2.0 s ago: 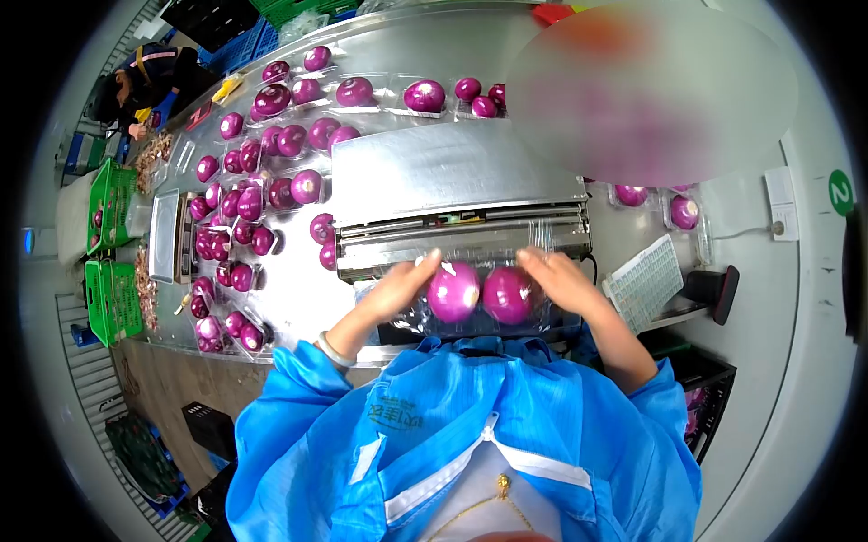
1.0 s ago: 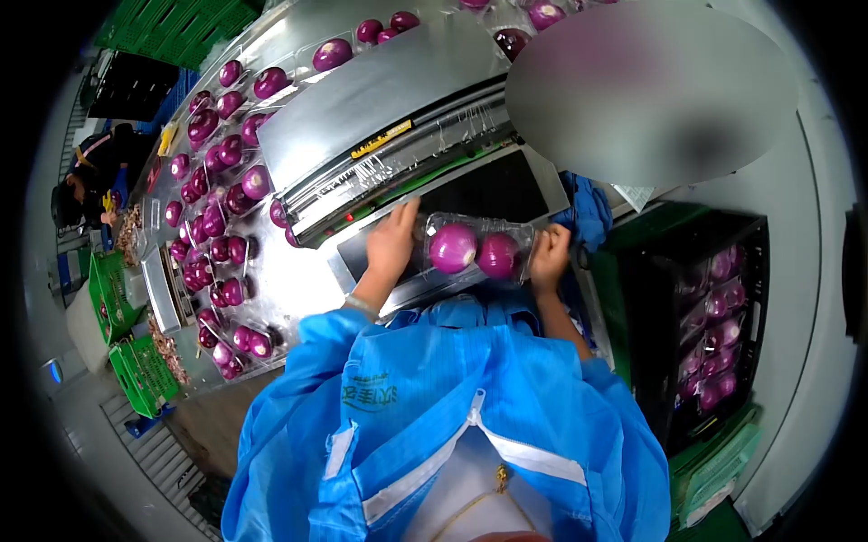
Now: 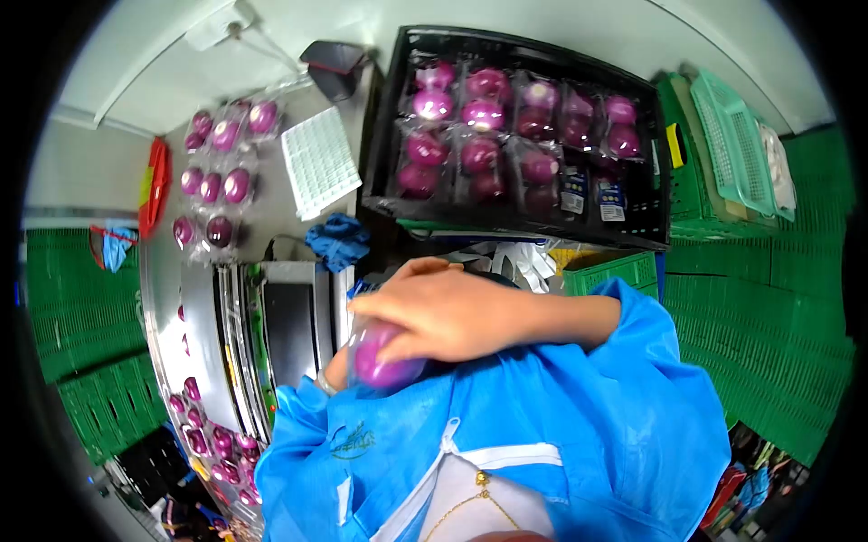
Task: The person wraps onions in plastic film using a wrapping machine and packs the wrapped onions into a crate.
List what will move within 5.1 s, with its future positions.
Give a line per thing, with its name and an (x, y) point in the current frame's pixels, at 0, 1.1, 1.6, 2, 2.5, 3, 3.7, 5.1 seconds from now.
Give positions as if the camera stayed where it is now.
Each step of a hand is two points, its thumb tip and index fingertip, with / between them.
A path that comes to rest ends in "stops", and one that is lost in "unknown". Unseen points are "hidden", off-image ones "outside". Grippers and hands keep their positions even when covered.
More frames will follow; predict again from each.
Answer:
clear tray of two red onions: (391, 352) (593, 185) (582, 191) (586, 186) (584, 187) (580, 181) stops
left hand: (399, 327)/(419, 253) (528, 209)/(549, 208) (512, 205)/(531, 200) (459, 189)/(457, 181) (459, 189)/(444, 193) (457, 181)/(445, 180) (434, 188)/(419, 196) (393, 138)/(369, 155)
right hand: (394, 350)/(368, 302) (613, 154)/(596, 162) (601, 162)/(591, 173) (606, 181)/(619, 173) (603, 192)/(604, 194) (610, 191)/(616, 187) (552, 199)/(569, 176) (650, 193)/(658, 190)

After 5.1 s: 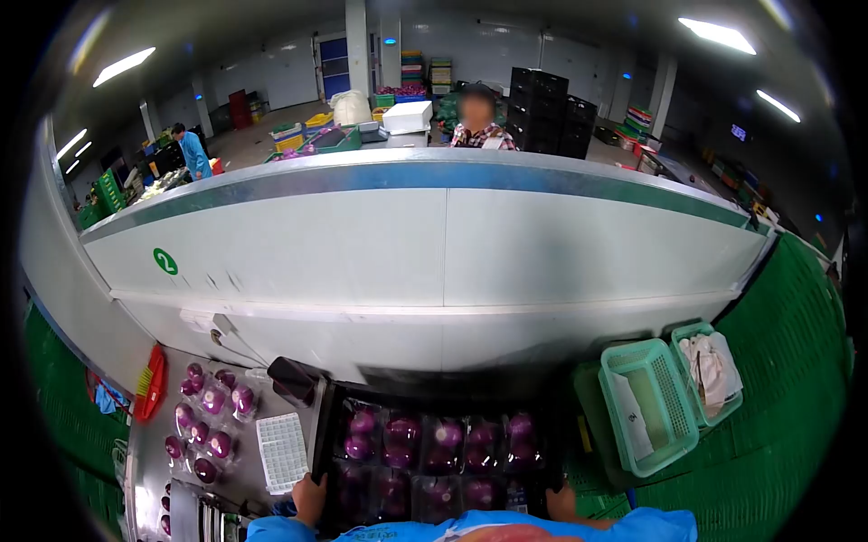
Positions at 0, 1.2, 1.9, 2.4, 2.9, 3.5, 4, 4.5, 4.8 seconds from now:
right hand: (549, 491)/(561, 481) (548, 496)/(558, 488) (547, 497)/(558, 487) (548, 497)/(559, 486) (548, 500)/(557, 489) (549, 510)/(562, 495) (546, 499)/(558, 483) stops

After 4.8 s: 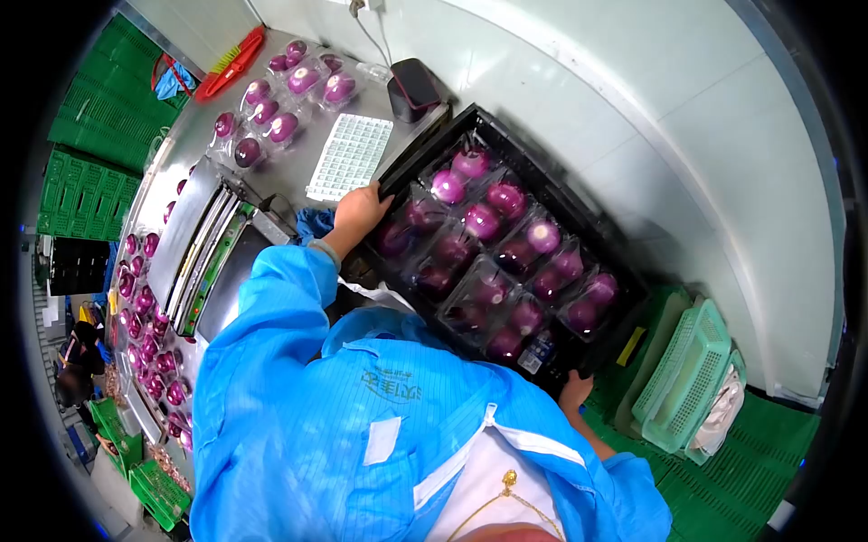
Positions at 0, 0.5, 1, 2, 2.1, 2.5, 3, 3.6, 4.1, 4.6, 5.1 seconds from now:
clear tray of two red onions: hidden (185, 328) (185, 328) (141, 309) (142, 278) (170, 236) (168, 237) (168, 237) (170, 241) (196, 286) (211, 285)
clear plastic wrapping film: hidden hidden hidden (210, 270) (210, 270) (210, 270) (214, 263) (162, 225) (201, 248) (210, 266) (214, 260)
left hand: (392, 198)/(374, 195) (335, 249)/(330, 232) (192, 349)/(189, 351) (145, 336)/(140, 333) (141, 306)/(136, 301) (157, 249)/(156, 235) (174, 301)/(174, 306) (115, 253)/(120, 250) (156, 243)/(167, 244) (175, 284)/(193, 297) (191, 310)/(190, 313)
right hand: (570, 371)/(582, 364) (590, 352)/(597, 351) (257, 278)/(251, 270) (162, 257)/(155, 255) (157, 243)/(151, 239) (184, 219)/(184, 211) (213, 216)/(219, 206) (150, 174)/(151, 179) (164, 219)/(179, 217) (187, 256)/(206, 256) (226, 250)/(231, 244)

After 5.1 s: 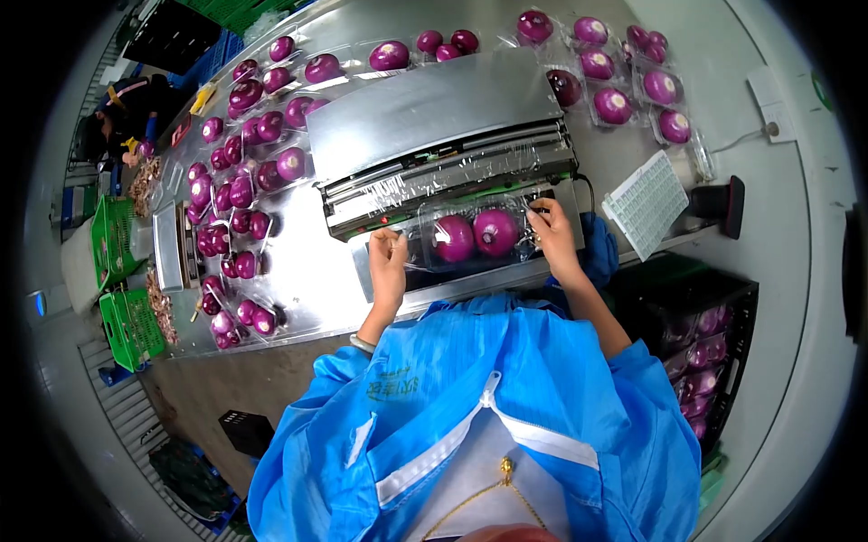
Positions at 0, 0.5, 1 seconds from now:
clear tray of two red onions: (475, 234) (501, 268) (502, 378)
left hand: (402, 235)/(394, 235) (447, 228)/(454, 210) (534, 344)/(551, 320)
right hand: (530, 212)/(533, 205) (563, 259)/(568, 256) (502, 334)/(504, 320)

